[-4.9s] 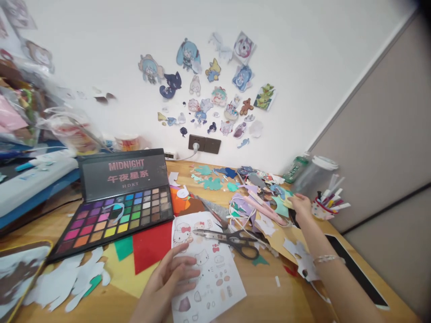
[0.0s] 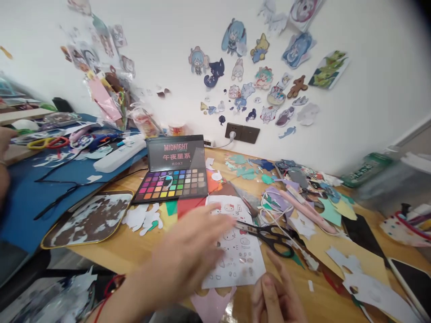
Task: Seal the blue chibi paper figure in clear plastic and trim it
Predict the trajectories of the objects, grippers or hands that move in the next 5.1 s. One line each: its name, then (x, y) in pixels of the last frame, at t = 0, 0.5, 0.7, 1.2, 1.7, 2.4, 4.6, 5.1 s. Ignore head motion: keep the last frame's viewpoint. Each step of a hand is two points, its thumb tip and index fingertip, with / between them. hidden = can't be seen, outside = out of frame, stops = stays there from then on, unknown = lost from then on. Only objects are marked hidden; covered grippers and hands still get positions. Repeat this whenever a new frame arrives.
black-handled scissors: (264, 234) (264, 234) (264, 234) (264, 234) (264, 234) (261, 233) (337, 183) (320, 175)
clear plastic sheet: (232, 260) (236, 249) (231, 238) (215, 258) (208, 261) (184, 242) hidden hidden
left hand: (215, 254)/(230, 240) (231, 239)/(243, 208) (217, 206)/(206, 173) (204, 234)/(212, 229) (202, 235)/(208, 234) (182, 210)/(182, 200) unknown

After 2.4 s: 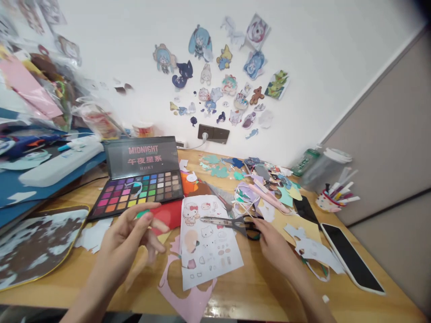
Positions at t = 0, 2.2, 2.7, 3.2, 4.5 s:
black-handled scissors: (236, 223) (289, 173) (278, 168) (284, 167) (264, 262)
clear plastic sheet: (162, 247) hidden hidden (177, 231) (211, 275)
right hand: (262, 234)/(249, 220) (289, 185)/(292, 184) (281, 178)/(285, 176) (289, 176)/(294, 174) (257, 280)/(260, 278)

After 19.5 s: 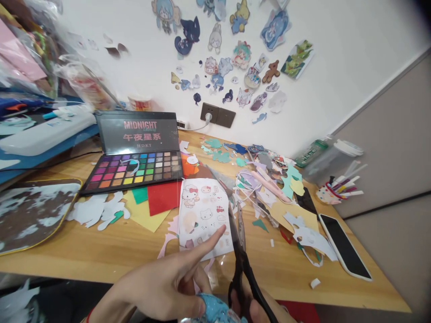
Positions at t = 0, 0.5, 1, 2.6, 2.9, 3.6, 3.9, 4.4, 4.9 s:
black-handled scissors: hidden hidden (245, 247) (260, 245) (260, 242) (254, 215) (250, 214) (243, 201) (240, 195)
blue chibi paper figure: (215, 310) (216, 315) (217, 312) (158, 288) (167, 274) (183, 249) (184, 245) (188, 238) (189, 236)
clear plastic sheet: (209, 303) (210, 306) (209, 306) (181, 285) (186, 273) (195, 250) (195, 243) (198, 235) (196, 234)
left hand: (202, 314)/(218, 230) outside/(221, 238) (201, 319)/(219, 234) (172, 260)/(200, 261) unknown

